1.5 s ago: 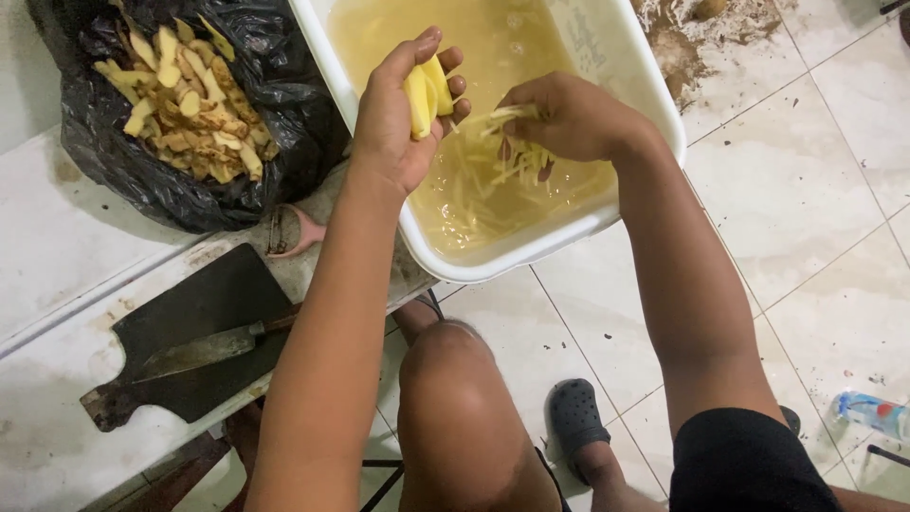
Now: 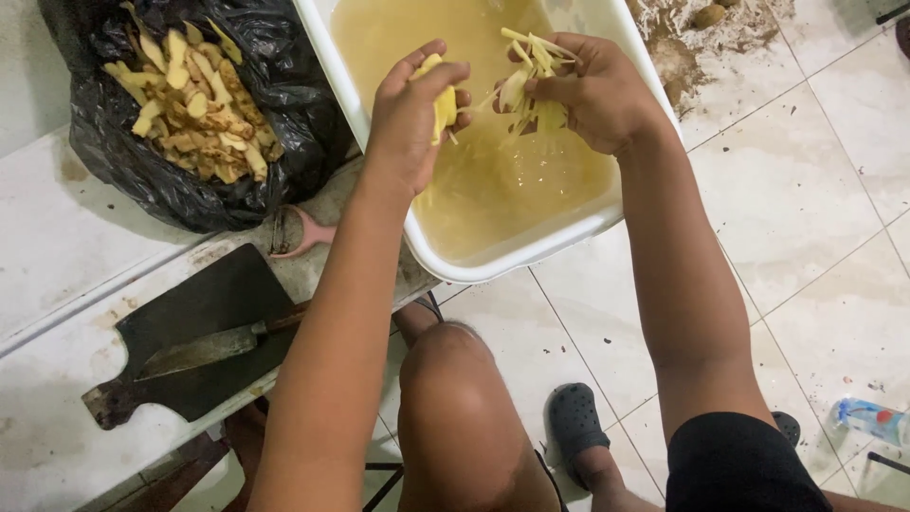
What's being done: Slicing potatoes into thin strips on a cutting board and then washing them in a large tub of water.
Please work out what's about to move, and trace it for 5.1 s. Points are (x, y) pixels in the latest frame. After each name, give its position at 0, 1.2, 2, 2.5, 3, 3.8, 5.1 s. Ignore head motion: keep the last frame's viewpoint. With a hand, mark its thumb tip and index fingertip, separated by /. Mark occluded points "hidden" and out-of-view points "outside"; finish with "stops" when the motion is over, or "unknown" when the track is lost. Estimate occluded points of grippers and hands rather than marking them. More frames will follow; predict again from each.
bunch of peeled potato slices: (441, 102) (439, 86) (421, 73) (414, 70) (414, 71) (452, 92) (422, 75)
handful of thin potato strips: (530, 78) (532, 86) (495, 213) (493, 153) (506, 146) (529, 148) (472, 218)
left hand: (466, 70)/(448, 45) (479, 87)/(464, 61) (465, 73)/(438, 43) (460, 65)/(432, 33) (458, 75)/(431, 36) (482, 97)/(486, 78) (465, 63)/(451, 50)
right hand: (523, 90)/(512, 58) (505, 94)/(515, 86) (489, 213)/(499, 204) (486, 140)/(464, 140) (484, 113)/(480, 149) (486, 127)/(542, 134) (491, 242)/(479, 231)

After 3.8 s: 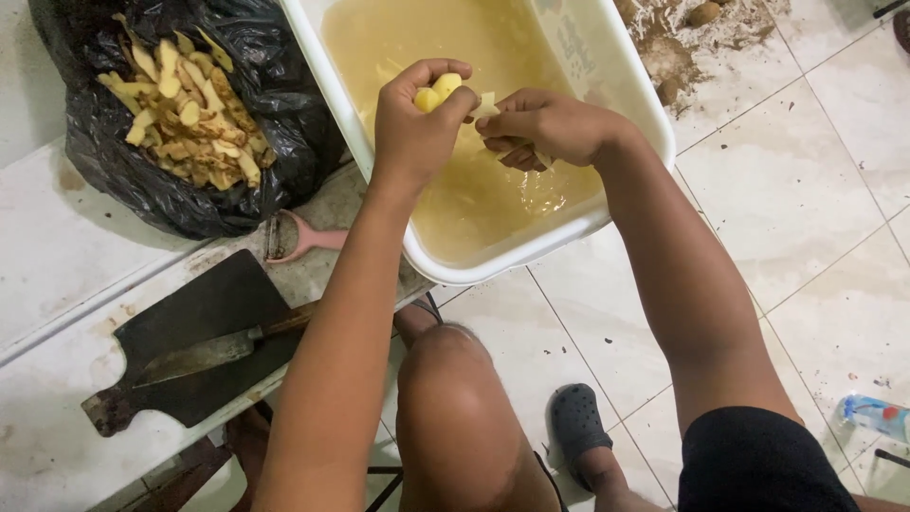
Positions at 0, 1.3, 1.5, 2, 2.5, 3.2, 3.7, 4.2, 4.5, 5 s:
bunch of peeled potato slices: (439, 94) (409, 78) (409, 77) (390, 72) (391, 73) (396, 74) stops
handful of thin potato strips: (518, 148) (465, 219) (466, 219) (454, 133) (483, 133) (455, 234) (480, 223) (504, 212) (505, 183) hidden
left hand: (469, 98)/(473, 79) (452, 65)/(438, 52) (450, 64)/(436, 50) (432, 54)/(413, 41) (432, 54)/(414, 42) (436, 56)/(419, 44) stops
right hand: (474, 128)/(530, 134) (483, 242)/(472, 231) (469, 229)/(473, 218) (466, 148)/(433, 115) (493, 111)/(481, 75) (468, 229)/(462, 242) (528, 140)/(530, 102) (518, 224)/(519, 216) (500, 185)/(499, 192) (458, 159)/(454, 120)

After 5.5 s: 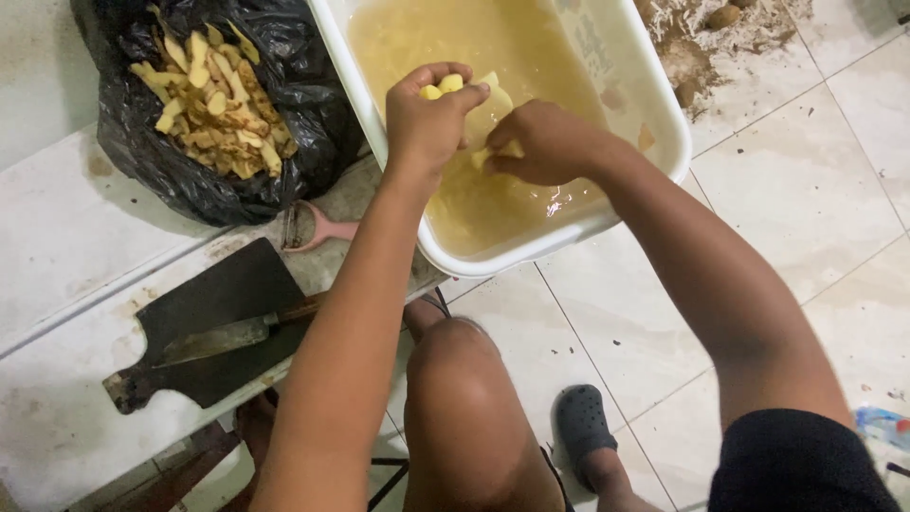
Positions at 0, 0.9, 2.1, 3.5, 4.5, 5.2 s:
bunch of peeled potato slices: (446, 88) (458, 98) (391, 64) (402, 72) stops
handful of thin potato strips: hidden hidden hidden (489, 73) (474, 123) (502, 161)
left hand: (483, 85)/(474, 78) (490, 105)/(489, 87) (389, 35)/(370, 24) (407, 37)/(388, 28) stops
right hand: (486, 168)/(492, 161) (537, 87)/(538, 88) (414, 92)/(401, 65) (475, 91)/(476, 78) (489, 63)/(514, 17) (459, 159)/(468, 139)

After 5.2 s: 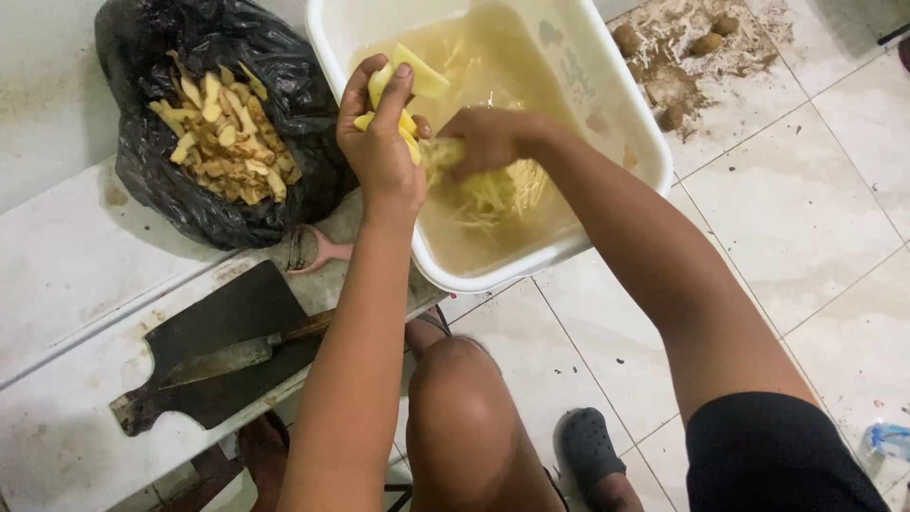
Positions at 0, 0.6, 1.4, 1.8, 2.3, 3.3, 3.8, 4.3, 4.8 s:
handful of thin potato strips: (495, 182) (513, 147) (508, 159) (506, 151) (519, 137) (504, 155) (493, 227) (482, 227) (504, 215)
right hand: (455, 182)/(463, 164) (490, 128)/(475, 126) (475, 148)/(476, 66) (486, 155)/(481, 84) (512, 124)/(538, 115) (495, 223)/(519, 212) (491, 249)/(489, 241) (542, 214)/(533, 236) (527, 203)/(515, 200)

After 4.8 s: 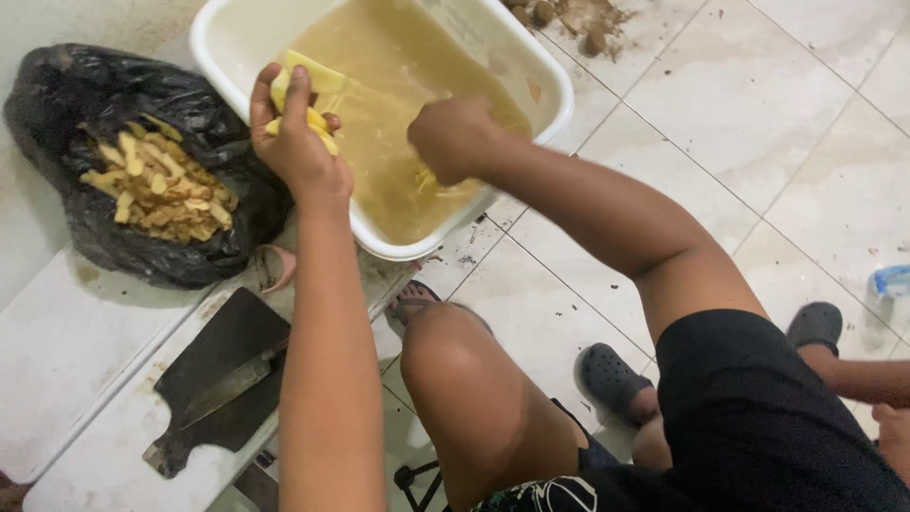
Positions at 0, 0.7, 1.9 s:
handful of thin potato strips: (434, 178) (420, 195) (385, 149)
right hand: (449, 159)/(440, 161) (441, 206)/(435, 198) (429, 98)/(412, 90)

